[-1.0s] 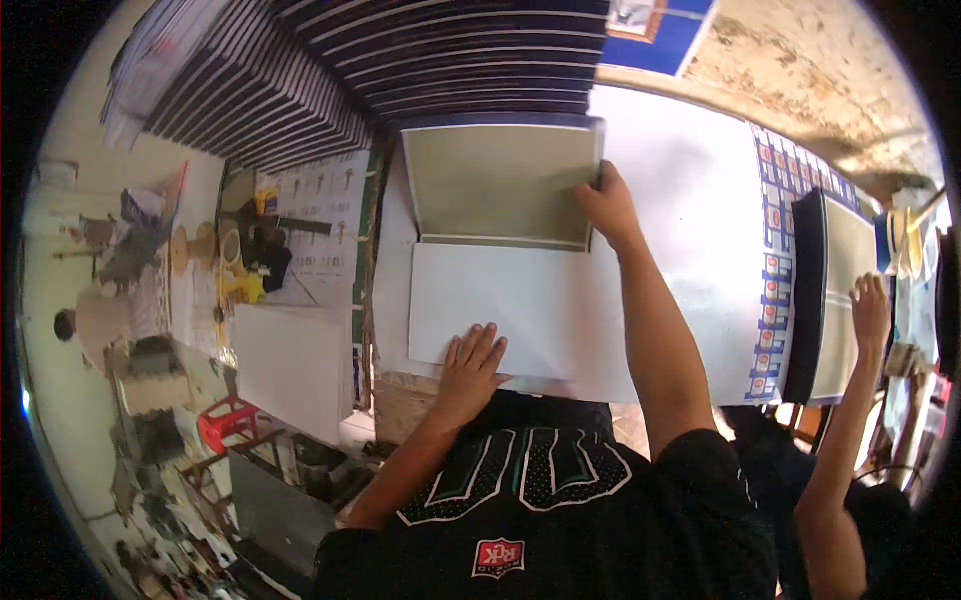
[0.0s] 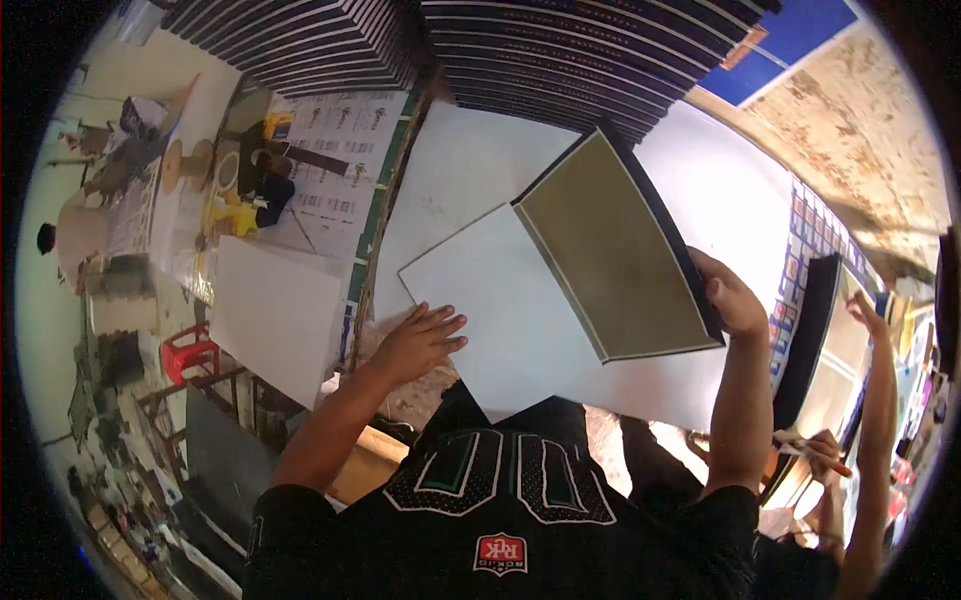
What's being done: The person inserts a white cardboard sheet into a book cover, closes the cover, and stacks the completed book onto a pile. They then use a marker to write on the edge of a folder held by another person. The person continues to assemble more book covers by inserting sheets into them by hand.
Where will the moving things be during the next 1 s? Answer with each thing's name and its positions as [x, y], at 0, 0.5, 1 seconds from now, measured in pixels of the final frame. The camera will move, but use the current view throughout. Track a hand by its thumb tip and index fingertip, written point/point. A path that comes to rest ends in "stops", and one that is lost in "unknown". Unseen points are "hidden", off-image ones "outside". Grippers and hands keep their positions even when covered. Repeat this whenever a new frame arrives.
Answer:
right hand: [720, 273]/[667, 252] [689, 225]/[647, 234] [679, 224]/[635, 230]

